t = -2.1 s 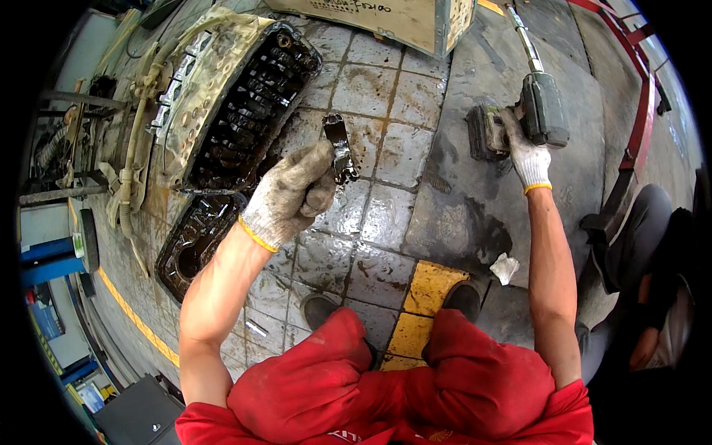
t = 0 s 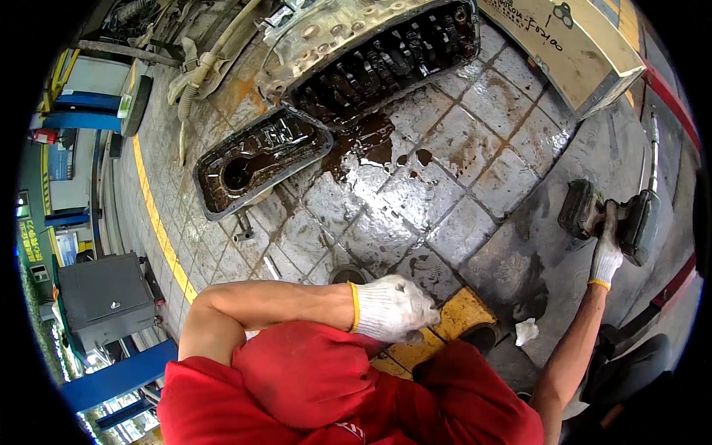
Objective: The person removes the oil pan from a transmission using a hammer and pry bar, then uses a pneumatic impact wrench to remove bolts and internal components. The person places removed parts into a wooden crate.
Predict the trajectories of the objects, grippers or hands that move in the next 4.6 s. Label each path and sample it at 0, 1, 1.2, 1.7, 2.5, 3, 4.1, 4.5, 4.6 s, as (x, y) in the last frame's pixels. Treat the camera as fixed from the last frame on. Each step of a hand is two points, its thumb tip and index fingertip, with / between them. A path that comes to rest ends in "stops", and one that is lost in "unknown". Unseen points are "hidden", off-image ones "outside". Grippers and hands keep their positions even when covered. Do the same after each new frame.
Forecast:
oily metal oil pan: (260, 159) (260, 159) (260, 159) (260, 159) (260, 159) (260, 159) (256, 163) (218, 159) (204, 155)
left hand: (418, 331)/(420, 318) (415, 326)/(418, 310) (414, 324)/(418, 311) (416, 324)/(419, 308) (235, 231)/(236, 235) (238, 237)/(231, 227) (253, 223)/(259, 226) (217, 206)/(224, 210) (199, 194)/(209, 197)
right hand: (609, 213)/(615, 202) (607, 206)/(616, 202) (606, 208)/(615, 204) (608, 210)/(614, 202) (615, 207)/(618, 202) (622, 211)/(619, 203) (626, 213)/(619, 209) (631, 217)/(624, 212) (628, 212)/(621, 208)

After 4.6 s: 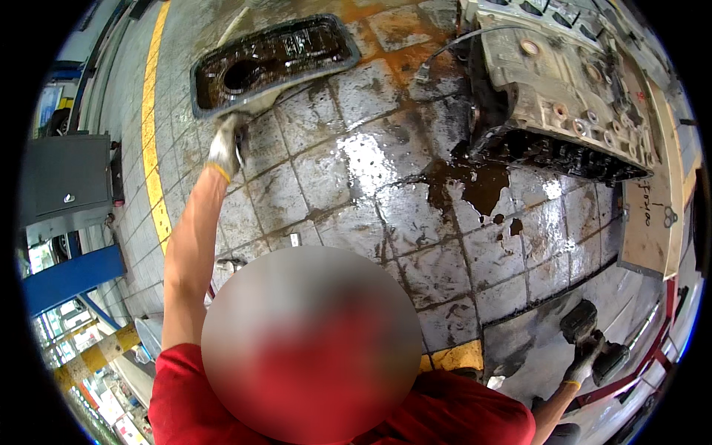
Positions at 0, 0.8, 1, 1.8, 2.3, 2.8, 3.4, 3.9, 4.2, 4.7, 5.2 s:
oily metal oil pan: (273, 67) (265, 44) stops
dirty metal engine block: (558, 95) (558, 95) (558, 95) (558, 95) (558, 95) (558, 95) (558, 95) (575, 126) (564, 127) (530, 104) (503, 76)
pair of chrome sockets: (296, 239) (286, 236) (293, 222) (482, 334) (544, 364) stops
left hand: (235, 111)/(244, 119) (293, 240)/(281, 224) (302, 231)/(300, 215) (475, 339)/(512, 333) (456, 315)/(482, 302) (551, 239)/(554, 185) (566, 54)/(534, 19) (579, 81)/(571, 63) (545, 74)/(550, 43) outside outside
right hand: (600, 339)/(596, 331) (599, 337)/(597, 333) (585, 351)/(582, 351) (515, 347)/(508, 332) (539, 357)/(552, 365) (542, 360)/(550, 370) (656, 231)/(659, 211) (675, 138)/(673, 136) (665, 145)/(665, 139) (633, 160)/(632, 166) (593, 175)/(589, 183)

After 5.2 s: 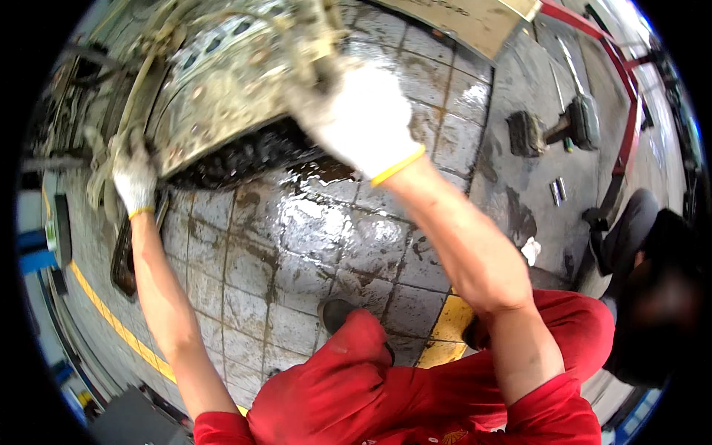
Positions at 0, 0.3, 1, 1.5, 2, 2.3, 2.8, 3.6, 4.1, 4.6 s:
cordless impact wrench with extension: (570, 125) (570, 125) (570, 125) (570, 125) (569, 125) (585, 149) (526, 239) (444, 307) (448, 327) (452, 329)
dirty metal engine block: (243, 102) (253, 103) (211, 144) (241, 127) stops
crumpled white tissue: (531, 250) (531, 250) (531, 250) (531, 250) (531, 250) (531, 250) (531, 250) (531, 250) (536, 257) (489, 180)
left hand: (142, 139)/(138, 124) (115, 149)/(112, 140) (99, 151)/(101, 148) (106, 157)/(94, 140) (423, 308)/(424, 288) (420, 302)/(425, 285) (384, 233)/(371, 169) (446, 254)/(443, 240) (459, 286)/(461, 267) (458, 289)/(457, 269)
right hand: (293, 87)/(323, 83) (226, 199)/(245, 166) (412, 192)/(417, 186) (546, 179)/(553, 176) (552, 116)/(556, 117) (566, 137)/(563, 130) (480, 261)/(480, 236) (437, 315)/(439, 276) (533, 257)/(539, 252) (500, 189)/(486, 178)

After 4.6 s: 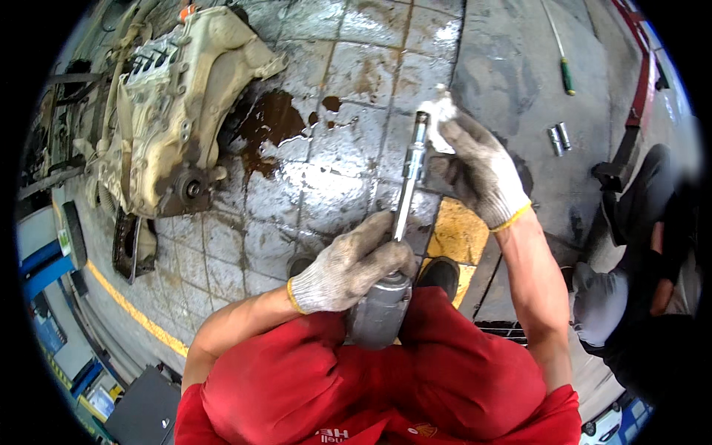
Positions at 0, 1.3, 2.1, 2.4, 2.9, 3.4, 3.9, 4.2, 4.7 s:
crumpled white tissue: (439, 117) (416, 120) (446, 135) (439, 134) (427, 126) (400, 134) (440, 96) (419, 121) (373, 172)
left hand: (399, 255)/(407, 230) (405, 254)/(416, 230) (403, 257)/(414, 232) (405, 262)/(410, 247) (406, 252)/(416, 227) (413, 259)/(412, 241) (411, 247)/(417, 243) (411, 247)/(420, 242) (408, 251)/(406, 254)
right hand: (453, 126)/(441, 116) (434, 138)/(408, 113) (445, 101)/(433, 122) (469, 145)/(434, 116) (441, 108)/(413, 109) (416, 130)/(414, 118) (447, 86)/(437, 86) (446, 104)/(426, 128) (385, 159)/(388, 145)

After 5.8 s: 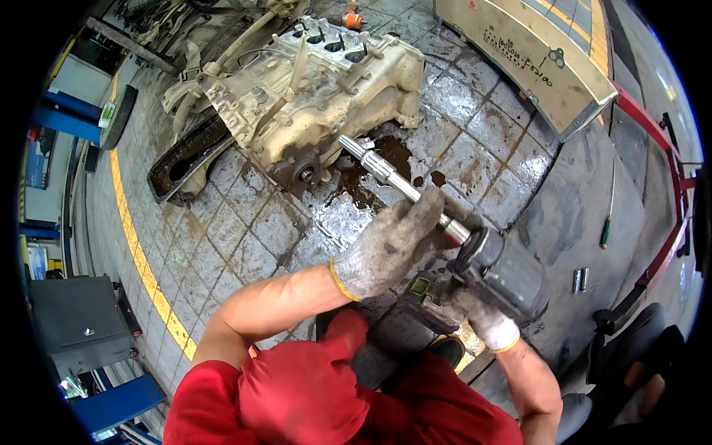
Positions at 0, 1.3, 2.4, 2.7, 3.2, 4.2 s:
cordless impact wrench with extension: (487, 276) (414, 218) (428, 225) (427, 234) (399, 244) (396, 256)
left hand: (438, 199)/(462, 216) (378, 144)/(399, 150) (386, 151)/(411, 161) (373, 157)/(400, 168) (340, 159)/(364, 168) (330, 168)/(361, 175)
right hand: (452, 300)/(452, 267) (391, 232)/(391, 213) (408, 234)/(407, 217) (403, 249)/(401, 229) (363, 263)/(370, 242) (362, 274)/(359, 257)

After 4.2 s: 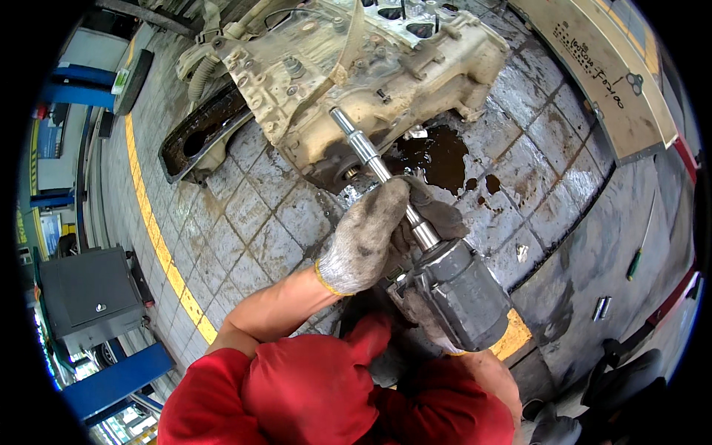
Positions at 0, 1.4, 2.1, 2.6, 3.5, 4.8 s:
cordless impact wrench with extension: (454, 291) (483, 301) (516, 327) (475, 310) (411, 298) (377, 286)
left hand: (395, 184)/(433, 196) (333, 110)/(375, 112) (375, 91)/(387, 80) (288, 7)/(320, 20) (367, 213)/(376, 232) (280, 167)/(270, 133)
right hand: (406, 292)/(407, 276) (446, 323)/(447, 277) (494, 350)/(486, 292) (451, 332)/(439, 280) (370, 304)/(368, 288) (361, 318)/(355, 286)

